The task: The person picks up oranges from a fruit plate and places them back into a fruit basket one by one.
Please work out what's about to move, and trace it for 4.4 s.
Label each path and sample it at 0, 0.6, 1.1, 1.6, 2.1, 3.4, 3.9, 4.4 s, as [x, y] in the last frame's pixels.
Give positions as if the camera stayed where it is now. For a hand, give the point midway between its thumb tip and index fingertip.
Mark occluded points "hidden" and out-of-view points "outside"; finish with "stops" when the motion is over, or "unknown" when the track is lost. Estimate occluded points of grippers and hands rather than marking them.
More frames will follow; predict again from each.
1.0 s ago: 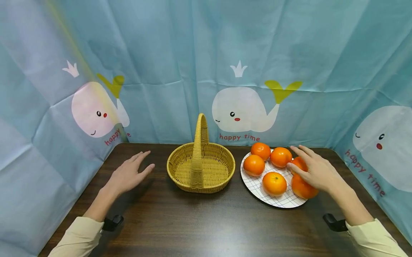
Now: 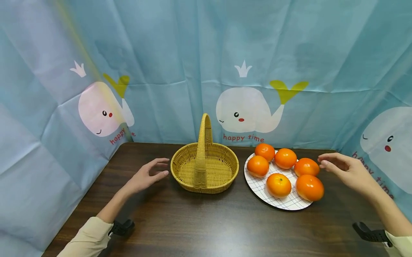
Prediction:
large orange: [310, 188] [310, 188] [310, 188] [309, 187] [310, 186] [293, 160] [279, 155] [266, 153]
right hand: [319, 163] [319, 177] [314, 184] [307, 187] [309, 186] [294, 160] [281, 153] [265, 152]

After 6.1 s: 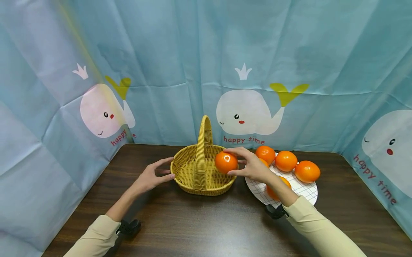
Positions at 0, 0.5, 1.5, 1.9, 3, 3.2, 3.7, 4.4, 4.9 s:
large orange: [226, 162] [200, 177] stops
orange with green stem spot: [279, 188] [279, 188] [279, 188] [279, 188] [279, 187] [280, 185] [284, 178] [268, 163] [259, 160]
right hand: [222, 163] [230, 161] [276, 163] [283, 170] [277, 186] [279, 183] [283, 177] [268, 162] [258, 158]

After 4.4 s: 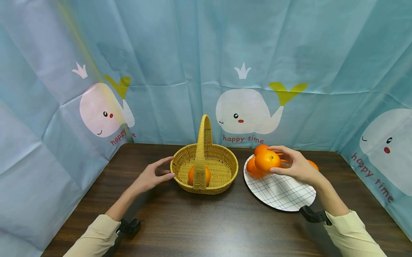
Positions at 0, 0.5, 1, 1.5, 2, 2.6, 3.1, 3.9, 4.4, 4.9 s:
orange with green stem spot: [267, 162] [258, 159] [248, 156] [239, 156] [229, 162] [221, 171] [222, 168] stops
right hand: [268, 161] [257, 157] [247, 154] [237, 156] [225, 162] [222, 167] [237, 165] [260, 162] [256, 167] [253, 169]

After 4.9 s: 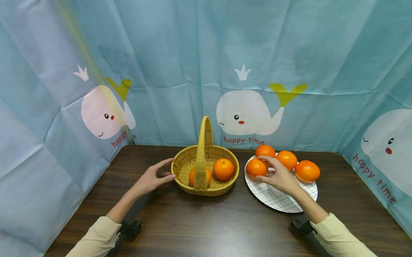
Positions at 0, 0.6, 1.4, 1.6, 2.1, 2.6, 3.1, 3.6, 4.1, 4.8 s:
small orange: [257, 169] [256, 169] [251, 166] [250, 163] [247, 157] [243, 153] [238, 150] [227, 148] [222, 148] [220, 148]
right hand: [253, 170] [253, 170] [250, 165] [249, 163] [247, 156] [243, 153] [236, 150] [225, 147] [219, 146] [217, 147]

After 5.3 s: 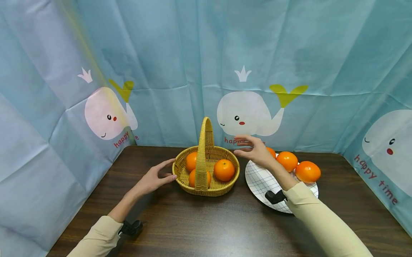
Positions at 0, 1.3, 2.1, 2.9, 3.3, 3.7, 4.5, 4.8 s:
oval orange: [308, 172] [308, 172] [308, 172] [308, 172] [307, 172] [311, 166] [303, 157] [297, 154]
right hand: [231, 146] [271, 149] [303, 152] [306, 167] [305, 169] [310, 163] [302, 153] [296, 151]

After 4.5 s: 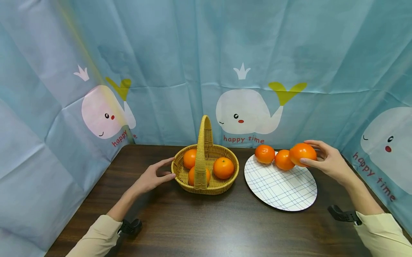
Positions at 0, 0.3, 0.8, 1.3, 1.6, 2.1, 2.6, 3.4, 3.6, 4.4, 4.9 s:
oval orange: [303, 155] [296, 153] [281, 151] [267, 151] [260, 152] [247, 153] [234, 149] [223, 148] [222, 147] [208, 159] [208, 159]
right hand: [301, 152] [295, 149] [279, 147] [265, 149] [257, 150] [244, 151] [229, 147] [218, 145] [216, 145] [231, 143] [253, 143]

